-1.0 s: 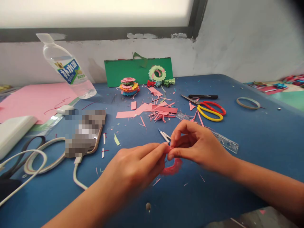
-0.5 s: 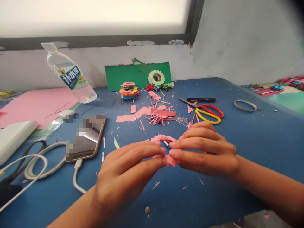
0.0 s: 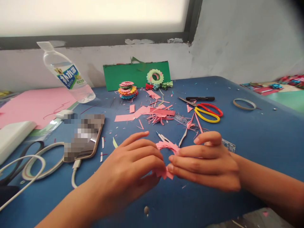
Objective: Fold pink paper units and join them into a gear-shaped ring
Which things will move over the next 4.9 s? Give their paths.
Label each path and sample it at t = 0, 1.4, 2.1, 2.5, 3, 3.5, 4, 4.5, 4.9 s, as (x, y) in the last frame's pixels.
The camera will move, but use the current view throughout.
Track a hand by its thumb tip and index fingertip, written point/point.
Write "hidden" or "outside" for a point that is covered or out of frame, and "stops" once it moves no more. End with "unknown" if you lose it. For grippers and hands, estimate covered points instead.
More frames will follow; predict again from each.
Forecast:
left hand: (161, 168)/(164, 174) (154, 179)/(161, 182) (159, 171)/(164, 176) (155, 173)/(160, 182) (158, 171)/(156, 183) (158, 172)/(161, 182) (157, 176)/(163, 185) unknown
right hand: (180, 165)/(173, 170) (174, 168)/(170, 178) (179, 168)/(169, 176) (171, 171)/(167, 175) (164, 176)/(166, 180) (170, 169)/(163, 174) (179, 177)/(172, 178) (180, 174)/(173, 176) (184, 176)/(177, 179)

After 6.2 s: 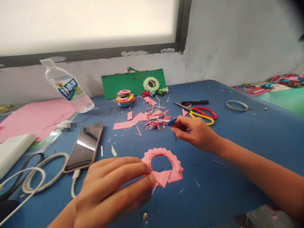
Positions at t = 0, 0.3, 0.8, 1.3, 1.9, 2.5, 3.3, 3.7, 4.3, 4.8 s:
pink gear-shaped paper ring: (162, 166) (163, 165) (159, 156) (158, 155) (158, 155) (158, 151) (159, 153) (160, 153) (172, 175) (168, 157)
blue and silver drawing compass: (172, 122) (220, 130) (219, 155) (220, 158) (217, 170) (216, 171) (224, 169) (221, 175) (186, 130) (192, 132)
left hand: (144, 177)/(152, 180) (148, 182)/(157, 181) (145, 173)/(153, 173) (146, 172)/(152, 170) (145, 176)/(155, 170) (143, 173)/(151, 166) (139, 175)/(157, 170) (143, 173)/(152, 168) (148, 159)/(158, 165) (161, 160)/(166, 158)
right hand: (172, 131)/(172, 133) (194, 128)/(204, 131) (194, 162)/(209, 164) (196, 164)/(211, 165) (193, 171)/(205, 175) (193, 169)/(205, 172) (197, 170)/(212, 174) (195, 171)/(207, 173) (173, 131)/(175, 132) (168, 144)/(180, 134)

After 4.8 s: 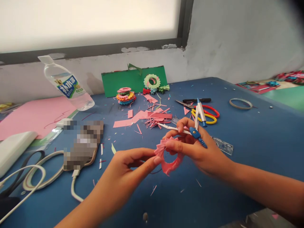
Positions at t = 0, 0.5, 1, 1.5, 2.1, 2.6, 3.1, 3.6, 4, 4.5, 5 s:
pink gear-shaped paper ring: (169, 156) (166, 154) (164, 159) (163, 162) (163, 160) (161, 159) (150, 146) (136, 126) (151, 137) (154, 139) (153, 140)
blue and silver drawing compass: (195, 132) (196, 137) (191, 139) (189, 141) (191, 139) (190, 140) (200, 113) (168, 154) stops
clear plastic ruler: (221, 145) (221, 145) (221, 145) (221, 145) (221, 145) (221, 145) (221, 145) (221, 145) (205, 138) (207, 140) (208, 143)
left hand: (161, 159)/(167, 158) (158, 156)/(164, 159) (157, 158)/(160, 161) (157, 155)/(161, 163) (159, 153)/(161, 156) (157, 152)/(163, 155) (144, 137)/(144, 138) (121, 128)/(123, 121) (139, 139)/(140, 134) (145, 142)/(146, 142) (144, 142)/(145, 142)
right hand: (169, 143)/(182, 133) (168, 148)/(184, 139) (165, 151)/(180, 142) (164, 153)/(177, 145) (165, 151)/(178, 141) (163, 156)/(179, 146) (181, 113)/(183, 121) (177, 137)/(166, 133) (185, 127)/(183, 127) (182, 128)/(175, 125) (177, 120)/(172, 119)

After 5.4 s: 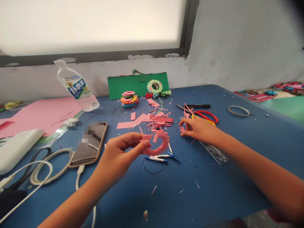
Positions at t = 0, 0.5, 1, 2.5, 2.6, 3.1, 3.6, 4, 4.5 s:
pink gear-shaped paper ring: (155, 143) (164, 150) (166, 161) (169, 171) (169, 173) (170, 172) (168, 164) (166, 165) (166, 169)
small folded pink paper unit: (182, 129) (182, 124) (169, 135) (167, 159) (167, 160) (167, 160) (164, 154) (164, 155) (164, 157)
clear plastic ruler: (205, 143) (204, 142) (196, 133) stops
left hand: (149, 142)/(149, 141) (155, 152)/(159, 145) (161, 159)/(165, 157) (162, 161)/(169, 161) (163, 162)/(170, 162) (162, 163)/(171, 160) (161, 160)/(167, 154) (160, 159)/(166, 155) (160, 162)/(166, 157)
right hand: (181, 132)/(181, 128) (181, 125)/(178, 126) (172, 138)/(167, 133) (172, 164)/(172, 164) (172, 165)/(173, 165) (170, 167)/(174, 162) (167, 156)/(174, 153) (166, 156)/(173, 154) (165, 157)/(173, 155)

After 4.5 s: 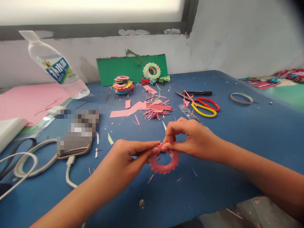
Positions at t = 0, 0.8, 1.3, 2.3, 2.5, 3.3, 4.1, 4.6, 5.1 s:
pink gear-shaped paper ring: (163, 160) (162, 145) (163, 152) (160, 162) (160, 162) (160, 161) (158, 162) (158, 154) (154, 135)
left hand: (157, 151)/(164, 146) (152, 149)/(161, 145) (155, 173)/(167, 177) (160, 186)/(159, 187) (159, 183)/(157, 186) (161, 181)/(161, 187) (159, 183)/(159, 189) (155, 173)/(154, 181) (147, 155)/(152, 158)
right hand: (162, 147)/(171, 145) (167, 145)/(163, 142) (175, 165)/(173, 170) (172, 178)/(169, 178) (169, 174)/(167, 175) (166, 176)/(166, 183) (164, 173)/(165, 182) (164, 167)/(158, 170) (166, 145)/(179, 147)

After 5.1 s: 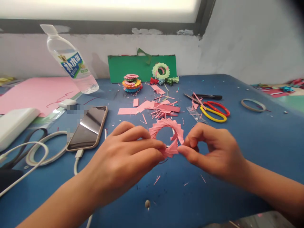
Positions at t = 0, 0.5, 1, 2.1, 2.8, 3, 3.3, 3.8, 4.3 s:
pink gear-shaped paper ring: (166, 136) (164, 137) (165, 137) (164, 143) (167, 149) (163, 130) (154, 126) (156, 129) (169, 144)
small folded pink paper unit: hidden hidden hidden hidden hidden hidden hidden (170, 110) (181, 123)
left hand: (159, 156)/(164, 160) (161, 157)/(166, 160) (160, 144)/(164, 137) (163, 143)/(165, 139) (164, 149)/(171, 144) (162, 140)/(161, 125) (150, 125)/(152, 124) (151, 126)/(153, 126) (164, 146)/(168, 143)
right hand: (179, 148)/(193, 150) (171, 149)/(197, 149) (176, 141)/(183, 133) (173, 148)/(168, 140) (171, 149)/(164, 147) (177, 128)/(172, 129) (167, 114)/(164, 115) (167, 116)/(165, 110) (185, 127)/(184, 120)

